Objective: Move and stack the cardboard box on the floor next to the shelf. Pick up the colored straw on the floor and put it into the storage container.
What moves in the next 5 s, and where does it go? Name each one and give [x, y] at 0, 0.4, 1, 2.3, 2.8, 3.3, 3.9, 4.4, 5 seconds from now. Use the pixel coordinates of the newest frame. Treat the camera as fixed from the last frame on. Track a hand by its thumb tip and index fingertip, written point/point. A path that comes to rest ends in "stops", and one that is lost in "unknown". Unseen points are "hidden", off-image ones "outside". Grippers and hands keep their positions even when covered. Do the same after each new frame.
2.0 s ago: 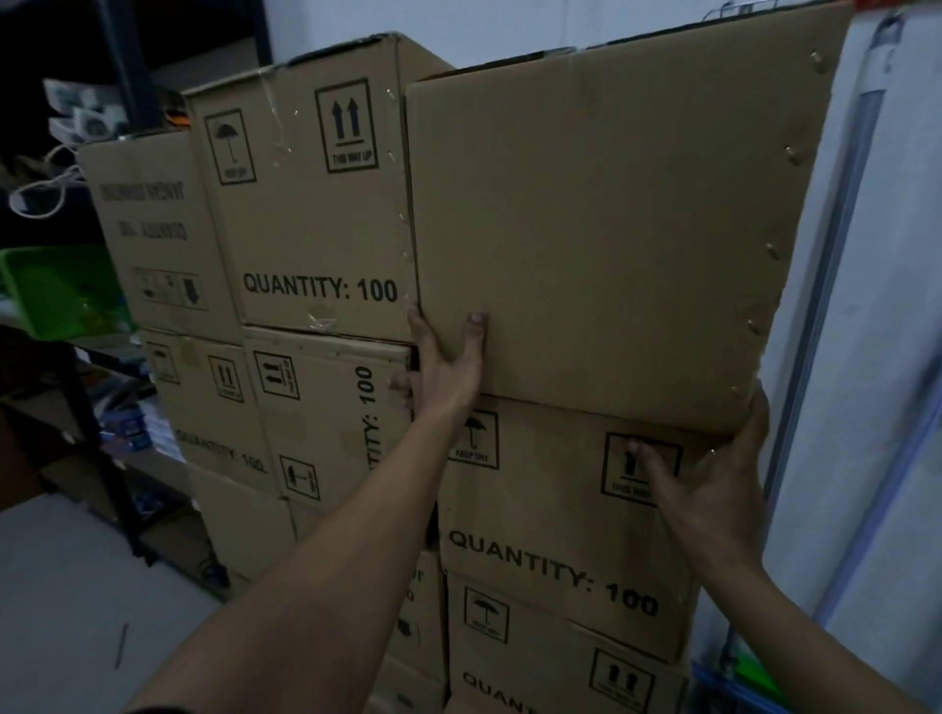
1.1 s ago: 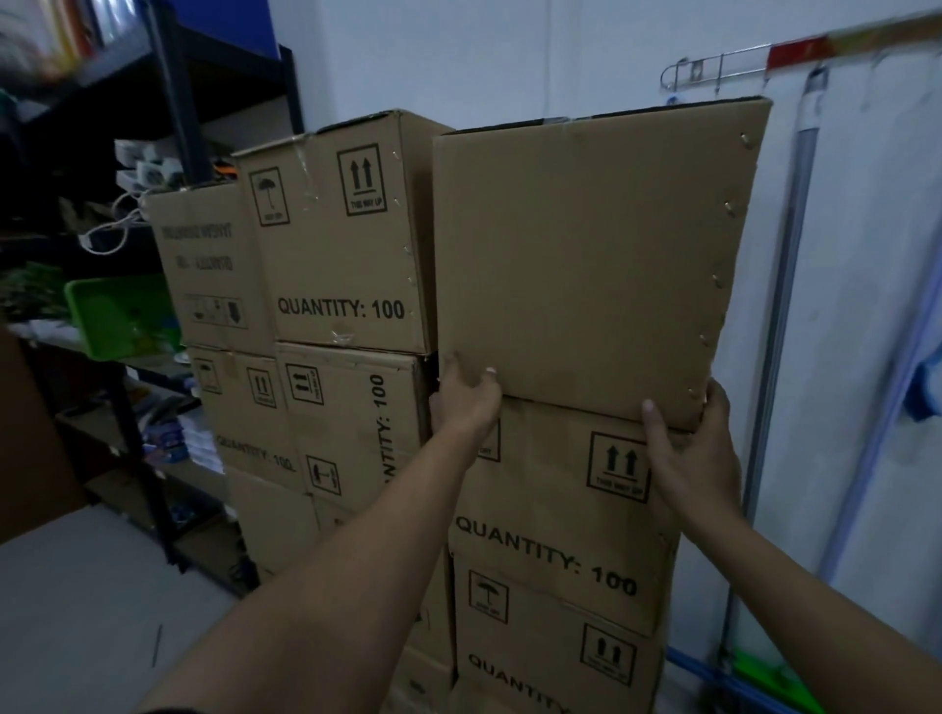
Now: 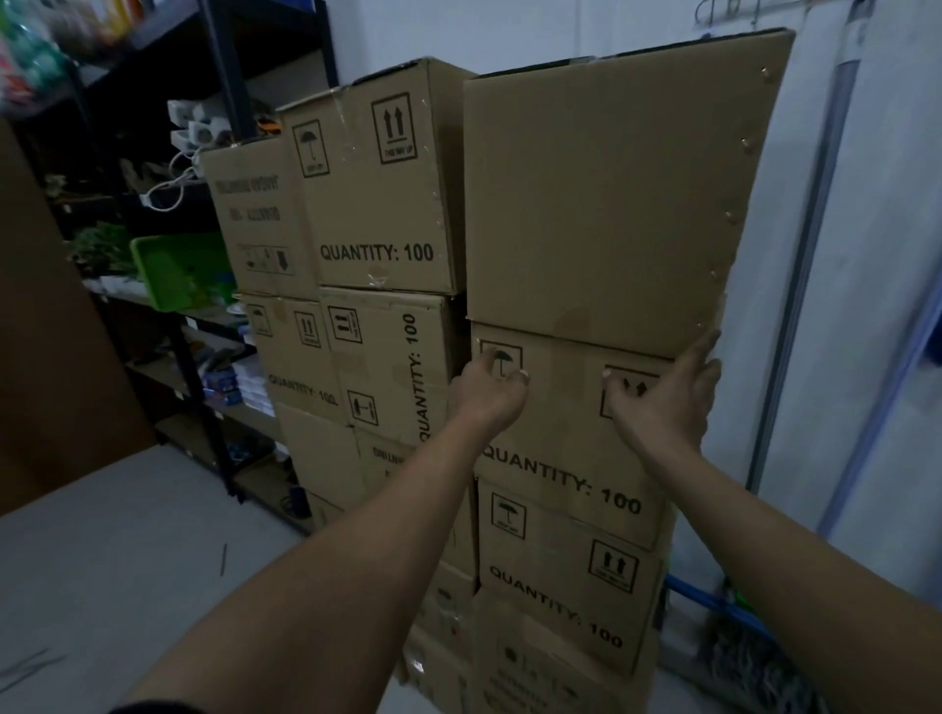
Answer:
left hand: [519, 367]/[494, 349] [419, 398]/[396, 379] outside outside outside outside outside outside outside
right hand: [611, 368]/[716, 331] [479, 384]/[534, 346] [85, 523]/[144, 489] outside outside outside outside outside outside

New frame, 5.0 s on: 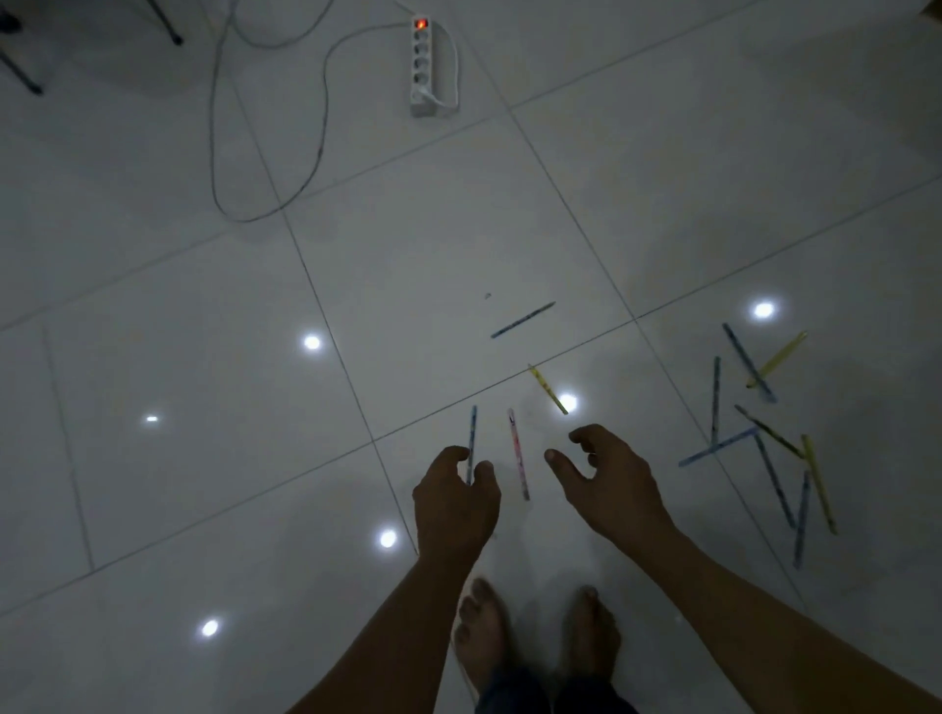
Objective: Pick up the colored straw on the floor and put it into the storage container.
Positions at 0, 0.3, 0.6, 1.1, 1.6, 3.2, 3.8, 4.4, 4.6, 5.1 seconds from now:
pink and orange patterned straw: [518, 455] [518, 455] [518, 455] [518, 455] [518, 455] [424, 411] [413, 414] [393, 416] [395, 418] [442, 306]
light blue patterned straw: [473, 443] [473, 443] [473, 443] [473, 443] [473, 443] [473, 443] [428, 438] [398, 417] [401, 417] [464, 311]
pink patterned straw: [473, 510] [473, 510] [473, 510] [473, 510] [473, 510] [473, 510] [473, 510] [473, 510] [468, 485] [543, 360]
left hand: [485, 453]/[468, 441] [467, 441]/[453, 438] [459, 434]/[449, 434] [453, 415]/[448, 419] [448, 425]/[448, 430] [412, 428]/[423, 427] [410, 430]/[415, 429] [398, 413]/[409, 429] [405, 415]/[411, 433] [463, 314]/[461, 329]
right hand: [547, 453]/[567, 434] [519, 434]/[536, 422] [507, 430]/[520, 420] [495, 424]/[510, 415] [498, 430]/[512, 421] [459, 428]/[479, 421] [428, 423]/[433, 418] [449, 500]/[457, 478] [457, 476]/[460, 468] [526, 341]/[527, 338]

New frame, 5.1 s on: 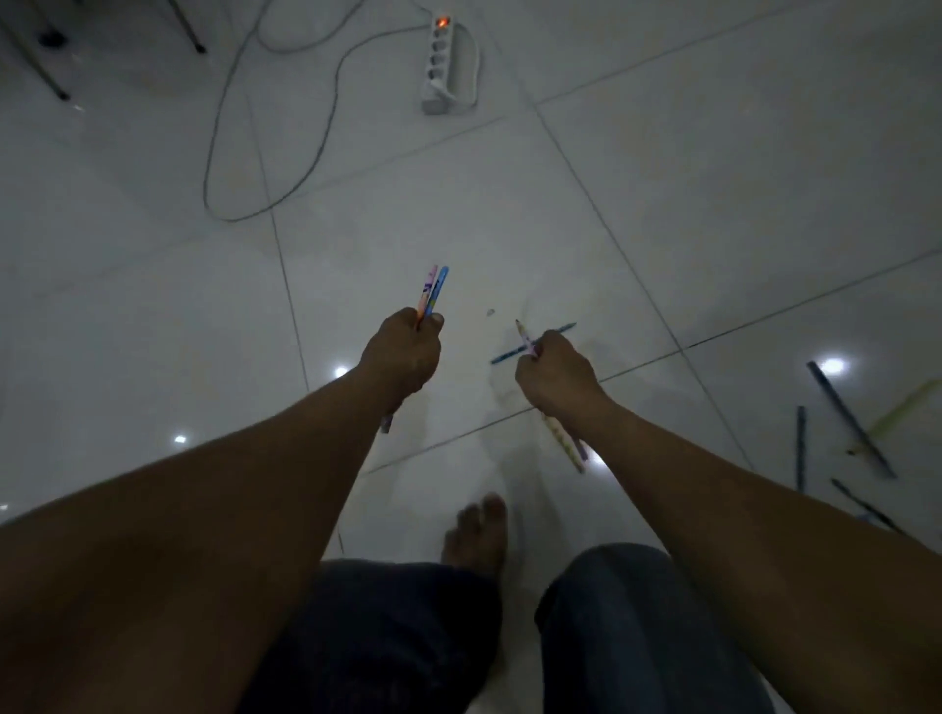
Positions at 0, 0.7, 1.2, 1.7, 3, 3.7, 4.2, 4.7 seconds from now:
pink and orange patterned straw: [422, 306] [527, 317] [552, 327] [637, 350] [587, 467] [735, 337] outside outside
light blue patterned straw: [433, 302] [538, 311] [567, 324] hidden hidden hidden hidden hidden
pink patterned straw: [549, 386] [659, 399] [775, 453] [853, 566] [842, 572] [883, 514] outside outside
dark blue patterned straw: [530, 345] [530, 345] [548, 334] hidden hidden hidden hidden hidden
yellow patterned straw: [564, 440] [564, 440] [564, 440] [564, 440] hidden [671, 383] [933, 459] outside
blue patterned straw: [813, 538] [813, 538] [813, 538] [813, 538] [807, 588] [848, 514] outside outside
left hand: [436, 310]/[434, 332] [522, 335]/[514, 333] [547, 338]/[536, 337] [632, 353]/[623, 350] [545, 459]/[565, 451] [740, 345]/[724, 360] outside outside
right hand: [526, 356]/[531, 355] [627, 409]/[644, 417] [739, 453]/[756, 468] [836, 514]/[852, 538] [833, 534]/[817, 548] [900, 482]/[879, 478] outside outside

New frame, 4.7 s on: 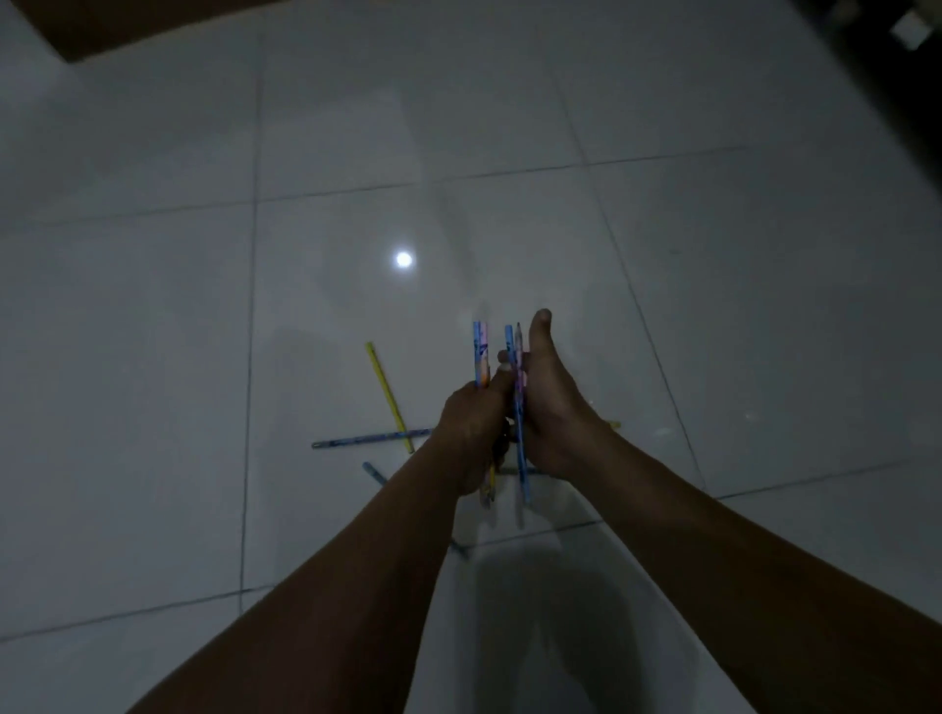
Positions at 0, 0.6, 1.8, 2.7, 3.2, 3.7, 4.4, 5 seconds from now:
pink and orange patterned straw: [484, 375] [598, 368] [806, 392] [732, 412] [692, 424] [598, 384] [492, 361] [432, 423]
pink patterned straw: [521, 390] [618, 414] hidden hidden hidden hidden hidden hidden
blue patterned straw: [518, 412] [617, 431] hidden hidden hidden hidden hidden hidden
yellow straw: hidden outside outside outside [887, 451] [708, 373] [513, 385] hidden
left hand: [509, 362]/[520, 396] [628, 372]/[627, 390] [845, 403]/[811, 398] unknown
right hand: [534, 310]/[487, 357] [687, 334]/[660, 373] [928, 470]/outside outside [893, 507]/[887, 481] [738, 418]/[737, 402] [531, 425]/[528, 408] [546, 471]/[545, 455]

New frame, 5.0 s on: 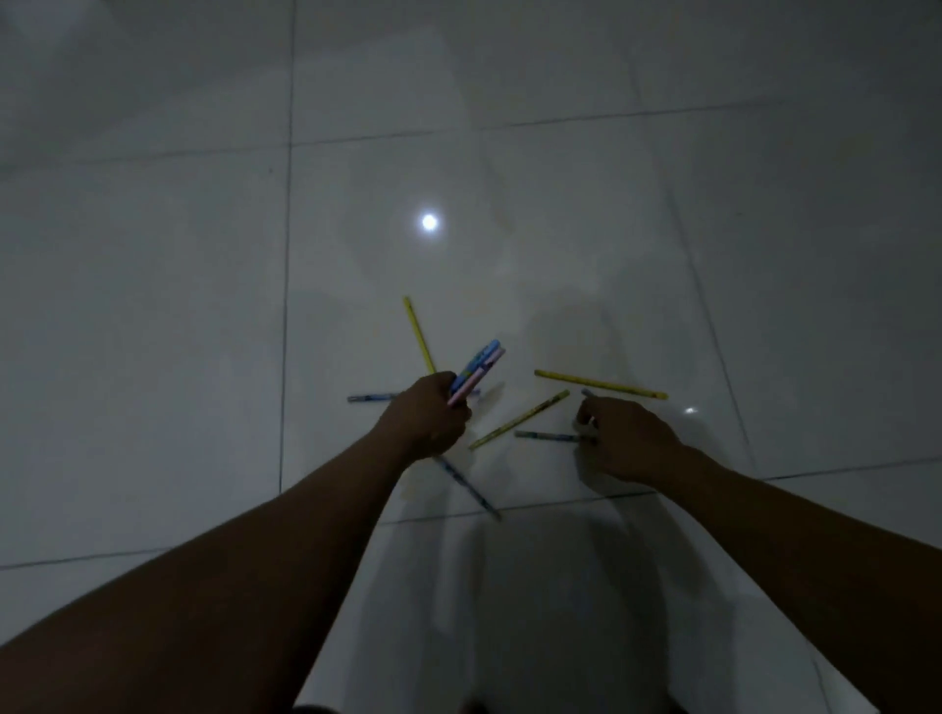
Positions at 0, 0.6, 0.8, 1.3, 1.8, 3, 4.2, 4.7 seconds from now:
pink and orange patterned straw: [468, 386] [474, 461] [490, 485] [513, 476] [518, 409] [510, 392] [354, 340] [432, 266]
blue patterned straw: [556, 437] [556, 437] [600, 437] [640, 408] [624, 410] [666, 416] [546, 386] [605, 327]
blue patterned straw: [654, 427] [654, 427] [616, 415] [626, 417] [617, 420] [672, 417] [543, 389] [604, 331]
blue patterned straw: [468, 486] [468, 486] [468, 486] [475, 467] [513, 416] [491, 445] [365, 434] [413, 344]
yellow and black patterned straw: [520, 418] [520, 418] [520, 418] [520, 418] [518, 419] [506, 409] [365, 410] [417, 333]
left hand: [467, 408]/[466, 400] [452, 464]/[455, 447] [465, 476]/[466, 463] [490, 466]/[488, 457] [513, 425]/[495, 421] [518, 421]/[504, 421] [400, 379]/[388, 388] [464, 292]/[438, 303]
right hand: [583, 440]/[581, 424] [576, 443]/[573, 433] [600, 442]/[607, 443] [636, 421]/[651, 410] [624, 423]/[632, 423] [655, 394]/[643, 407] [511, 311]/[514, 355] [579, 271]/[571, 299]

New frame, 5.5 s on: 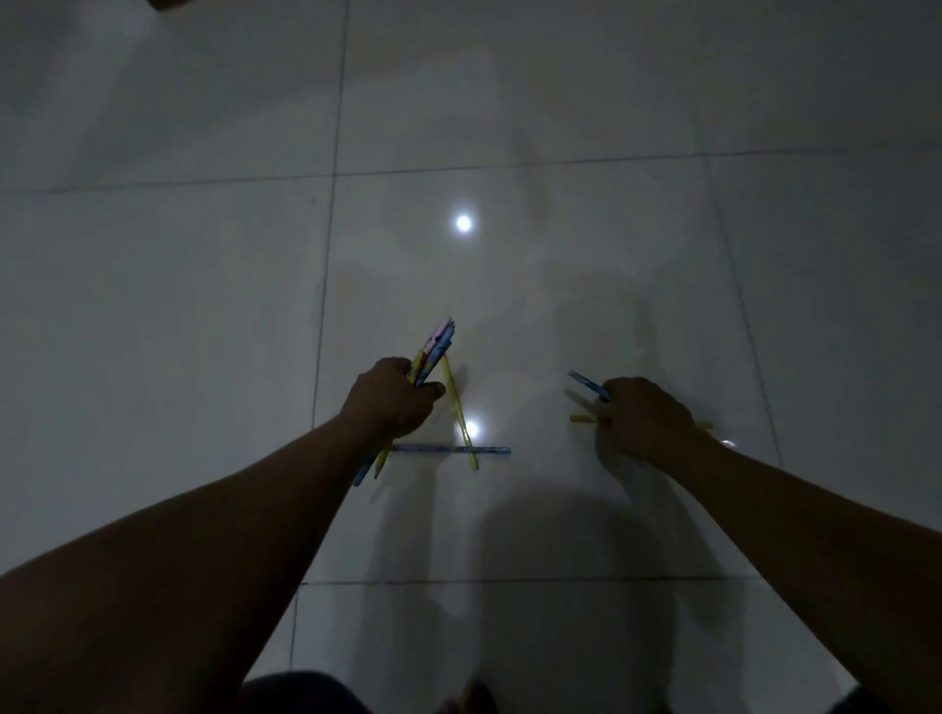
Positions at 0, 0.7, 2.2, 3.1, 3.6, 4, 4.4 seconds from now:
pink and orange patterned straw: [430, 346] [413, 401] [457, 376] hidden hidden hidden hidden
blue patterned straw: [601, 390] [570, 386] [635, 428] [565, 355] [576, 367] [579, 363] hidden
blue patterned straw: [603, 395] [567, 390] [639, 428] hidden hidden hidden hidden
yellow straw: [636, 421] [561, 393] [633, 443] [551, 367] [564, 378] [576, 391] [554, 413]
blue patterned straw: [446, 449] [446, 449] [449, 425] [511, 406] [514, 389] [536, 395] [539, 401]
yellow straw: [459, 411] [459, 411] [466, 412] [498, 372] [508, 353] [528, 374] hidden
left hand: [442, 381]/[420, 386] [415, 435]/[408, 420] [473, 428]/[455, 414] [527, 366]/[521, 372] [531, 341]/[532, 344] [567, 372]/[560, 357] [566, 360]/[559, 357]
right hand: [604, 418]/[604, 407] [575, 413]/[580, 394] [610, 395]/[614, 408] [538, 324]/[530, 346] [557, 342]/[553, 339] [538, 295]/[521, 343] [512, 324]/[500, 342]

